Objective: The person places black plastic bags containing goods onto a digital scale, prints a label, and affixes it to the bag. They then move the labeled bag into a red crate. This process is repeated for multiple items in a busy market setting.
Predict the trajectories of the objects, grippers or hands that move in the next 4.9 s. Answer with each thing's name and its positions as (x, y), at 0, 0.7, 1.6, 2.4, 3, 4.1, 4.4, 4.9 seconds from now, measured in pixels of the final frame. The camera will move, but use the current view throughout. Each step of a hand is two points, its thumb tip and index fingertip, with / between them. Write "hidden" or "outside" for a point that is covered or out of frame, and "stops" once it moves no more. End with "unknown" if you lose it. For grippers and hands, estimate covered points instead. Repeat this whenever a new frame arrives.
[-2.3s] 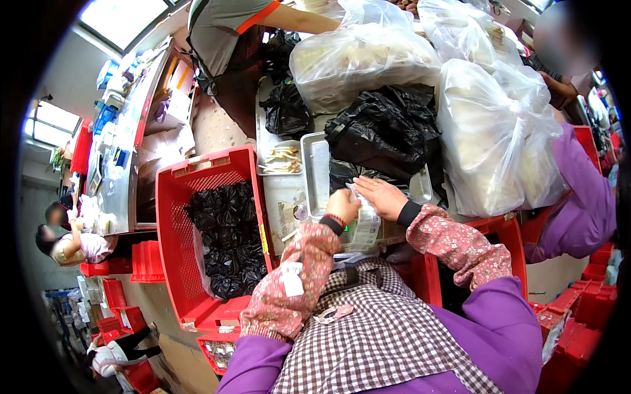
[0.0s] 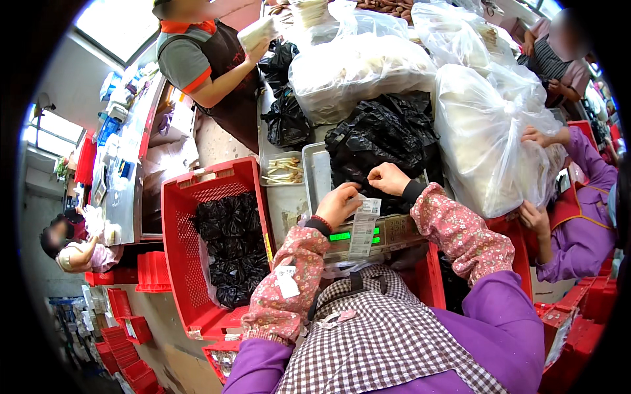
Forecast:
strip of white printed labels: (364, 227) (358, 219) (371, 243) (361, 222) (373, 247) (364, 234) (361, 231) (351, 217)
black plastic bag: (373, 177) (370, 140) (378, 130) hidden hidden hidden hidden hidden
black plastic bag: hidden hidden hidden (368, 183) (360, 195) (362, 183) (371, 138) (375, 133)
left hand: (360, 203)/(356, 199) (345, 193)/(342, 194) (369, 234)/(356, 232) (343, 199)/(337, 204) (373, 238)/(367, 234) (360, 222)/(353, 220) (356, 214)/(350, 216) (344, 180)/(336, 190)
right hand: (371, 182)/(370, 180) (383, 132)/(384, 130) (367, 201)/(365, 192) (369, 206)/(358, 194) (366, 194)/(368, 192) (367, 187)/(370, 187) (383, 143)/(384, 142) (375, 174)/(370, 165)

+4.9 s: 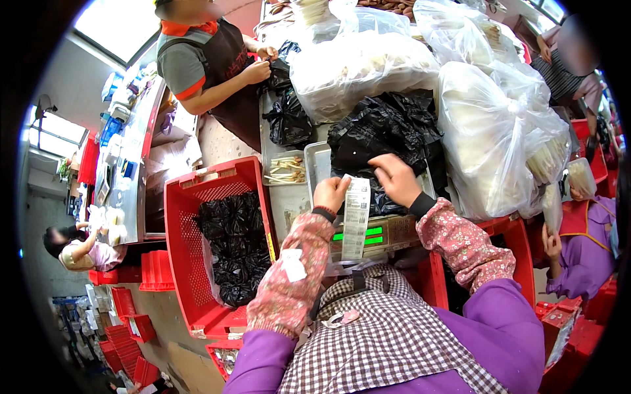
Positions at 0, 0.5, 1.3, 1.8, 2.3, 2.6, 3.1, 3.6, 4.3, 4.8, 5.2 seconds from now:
strip of white printed labels: (355, 217) (361, 218) (358, 218) (361, 218) (360, 216) (363, 216) (377, 230) (366, 213) (361, 220) (369, 247) (360, 217)
black plastic bag: (377, 193) (377, 193) (373, 147) (383, 141) hidden hidden hidden hidden hidden hidden hidden
black plastic bag: hidden hidden (375, 190) (375, 190) (375, 190) (375, 190) (365, 193) (376, 162) (379, 145) hidden hidden
black plastic bag: hidden hidden hidden hidden hidden hidden hidden hidden (372, 182) (364, 190) (369, 147)
left hand: (348, 180)/(340, 190) (350, 201)/(339, 207) (349, 189)/(343, 193) (345, 188)/(349, 191) (352, 178)/(344, 189) (347, 188)/(342, 197) (372, 227)/(364, 224) (350, 202)/(349, 197) (339, 208)/(333, 216) (366, 239)/(360, 234) (348, 190)/(343, 192)
right hand: (379, 174)/(374, 165) (373, 201)/(365, 189) (382, 154)/(383, 154) (363, 192)/(360, 179) (368, 180)/(368, 174) (375, 202)/(365, 189) (372, 198)/(366, 186) (378, 166)/(378, 166) (368, 212)/(359, 191) (365, 199)/(363, 192) (382, 152)/(380, 150)

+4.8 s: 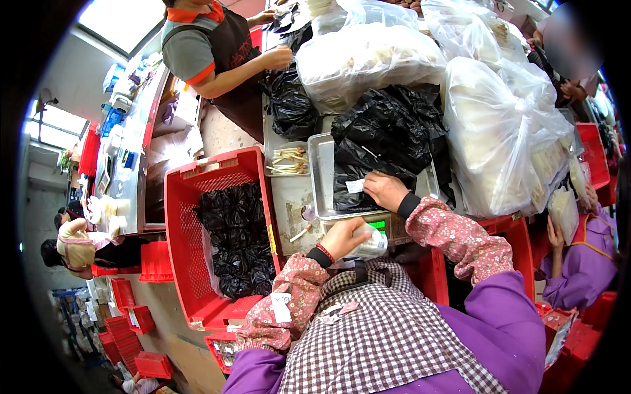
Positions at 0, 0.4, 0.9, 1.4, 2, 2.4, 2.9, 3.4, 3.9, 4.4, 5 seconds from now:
strip of white printed labels: (371, 241) (362, 210) (361, 218) (366, 213) (362, 212) (360, 211) (364, 213) (367, 236) (363, 233) stops
black plastic bag: (367, 183) (373, 140) (387, 136) hidden hidden hidden hidden hidden hidden hidden hidden
black plastic bag: hidden (381, 188) (381, 188) (381, 188) (381, 188) (381, 188) (381, 188) (367, 190) (367, 178) (361, 128) hidden
flat dark grey plastic bag: hidden hidden hidden hidden (286, 175) (286, 175) (286, 175) (286, 175) (286, 175) (286, 175) (324, 140)
left hand: (369, 233)/(362, 227) (351, 182)/(345, 185) (348, 189)/(349, 186) (353, 180)/(341, 184) (349, 184)/(348, 185) (356, 179)/(348, 185) (356, 193)/(343, 199) (362, 234)/(358, 226) (358, 225)/(355, 217) (356, 218)/(355, 207) (357, 218)/(356, 205)
right hand: (368, 192)/(366, 185) (387, 145)/(385, 143) (361, 189)/(360, 180) (373, 181)/(368, 174) (366, 187)/(366, 179) (371, 179)/(371, 172) (375, 201)/(364, 185) (369, 184)/(370, 181) (373, 172)/(372, 171) (375, 116)/(381, 113) (348, 100)/(342, 97)

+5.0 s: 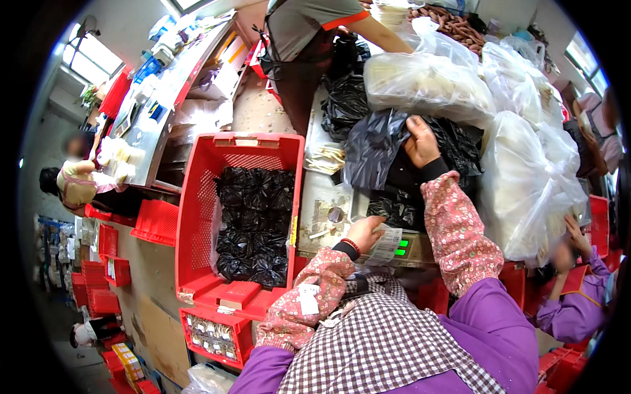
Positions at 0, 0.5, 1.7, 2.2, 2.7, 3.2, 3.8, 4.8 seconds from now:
strip of white printed labels: (385, 246) (387, 249) (386, 233) (386, 240) (388, 234) (390, 236) (385, 226) (399, 255)
flat dark grey plastic bag: (377, 150) (395, 186) (405, 183) (407, 149) (452, 137) stops
black plastic bag: (396, 209) (396, 209) (396, 209) (396, 209) (396, 209) (396, 209) (412, 164) (427, 163)
left hand: (382, 231)/(383, 218) (381, 241)/(380, 233) (380, 216)/(366, 217) (381, 229)/(377, 222) (378, 198)/(372, 198) (385, 219)/(375, 215) (385, 199)/(379, 198) (395, 251)/(389, 243)
right hand: (407, 119)/(402, 115) (387, 217)/(384, 211) (394, 217)/(389, 203) (435, 154)/(435, 151) (397, 218)/(393, 206) (399, 219)/(395, 205) (423, 171)/(422, 169) (399, 216)/(399, 203)

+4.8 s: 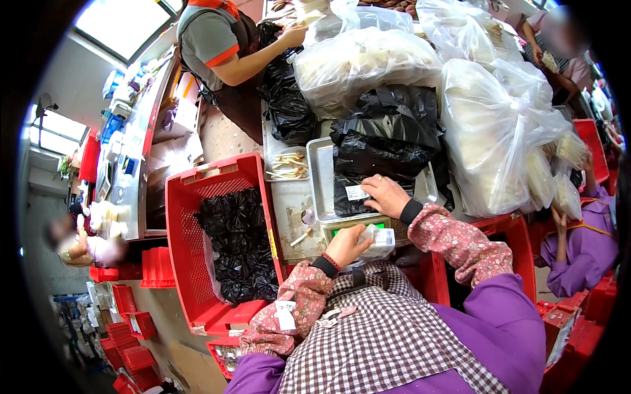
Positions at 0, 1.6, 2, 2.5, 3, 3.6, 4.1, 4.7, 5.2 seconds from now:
strip of white printed labels: (378, 240) (372, 244) (359, 214) (360, 220) (370, 240) (362, 218) (362, 223) (354, 236) (357, 220)
black plastic bag: hidden (366, 187) (366, 141) (380, 151) hidden hidden hidden hidden hidden
black plastic bag: hidden hidden (377, 187) (377, 187) (364, 189) (381, 151) hidden hidden hidden
black plastic bag: hidden hidden hidden hidden hidden hidden (371, 184) (364, 188) (380, 156)
left hand: (372, 238)/(366, 231) (369, 241)/(364, 234) (347, 187)/(339, 190) (348, 197)/(342, 205) (368, 234)/(365, 227) (349, 185)/(343, 186) (344, 202)/(335, 209) (348, 224)/(345, 219) (346, 189)/(338, 189)
right hand: (369, 201)/(365, 189) (368, 182)/(368, 179) (379, 150)/(378, 148) (369, 199)/(358, 186) (365, 180)/(368, 180) (367, 180)/(365, 171) (364, 209)/(356, 191) (368, 180)/(369, 179) (364, 200)/(357, 190)

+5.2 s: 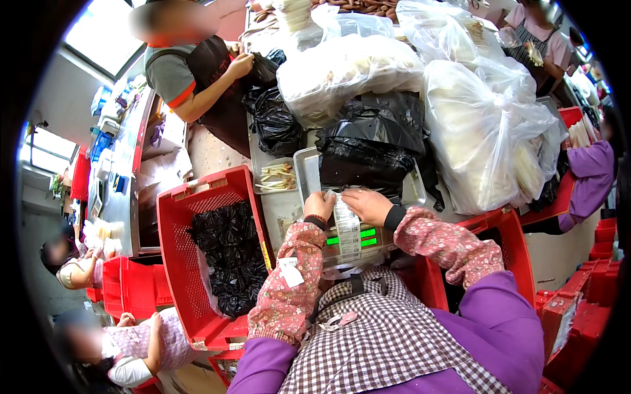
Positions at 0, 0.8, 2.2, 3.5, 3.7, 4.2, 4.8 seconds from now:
strip of white printed labels: (347, 227) (363, 254) (351, 221) (349, 250) (338, 248) (345, 226) (339, 232)
black plastic bag: (361, 193) (350, 203) (352, 148) hidden hidden hidden hidden
black plastic bag: hidden hidden (372, 196) (344, 193) (343, 182) (363, 160) (363, 160)
left hand: (334, 196)/(326, 198) (360, 247)/(353, 244) (339, 195)/(335, 201) (340, 238)/(338, 237) (330, 235)/(330, 230) (332, 190)/(326, 196) (327, 210)/(321, 213)
right hand: (352, 207)/(345, 197) (352, 201)/(352, 196) (366, 151)/(365, 152) (344, 205)/(345, 199) (344, 187)/(344, 186) (350, 178)/(349, 175) (342, 208)/(332, 194)

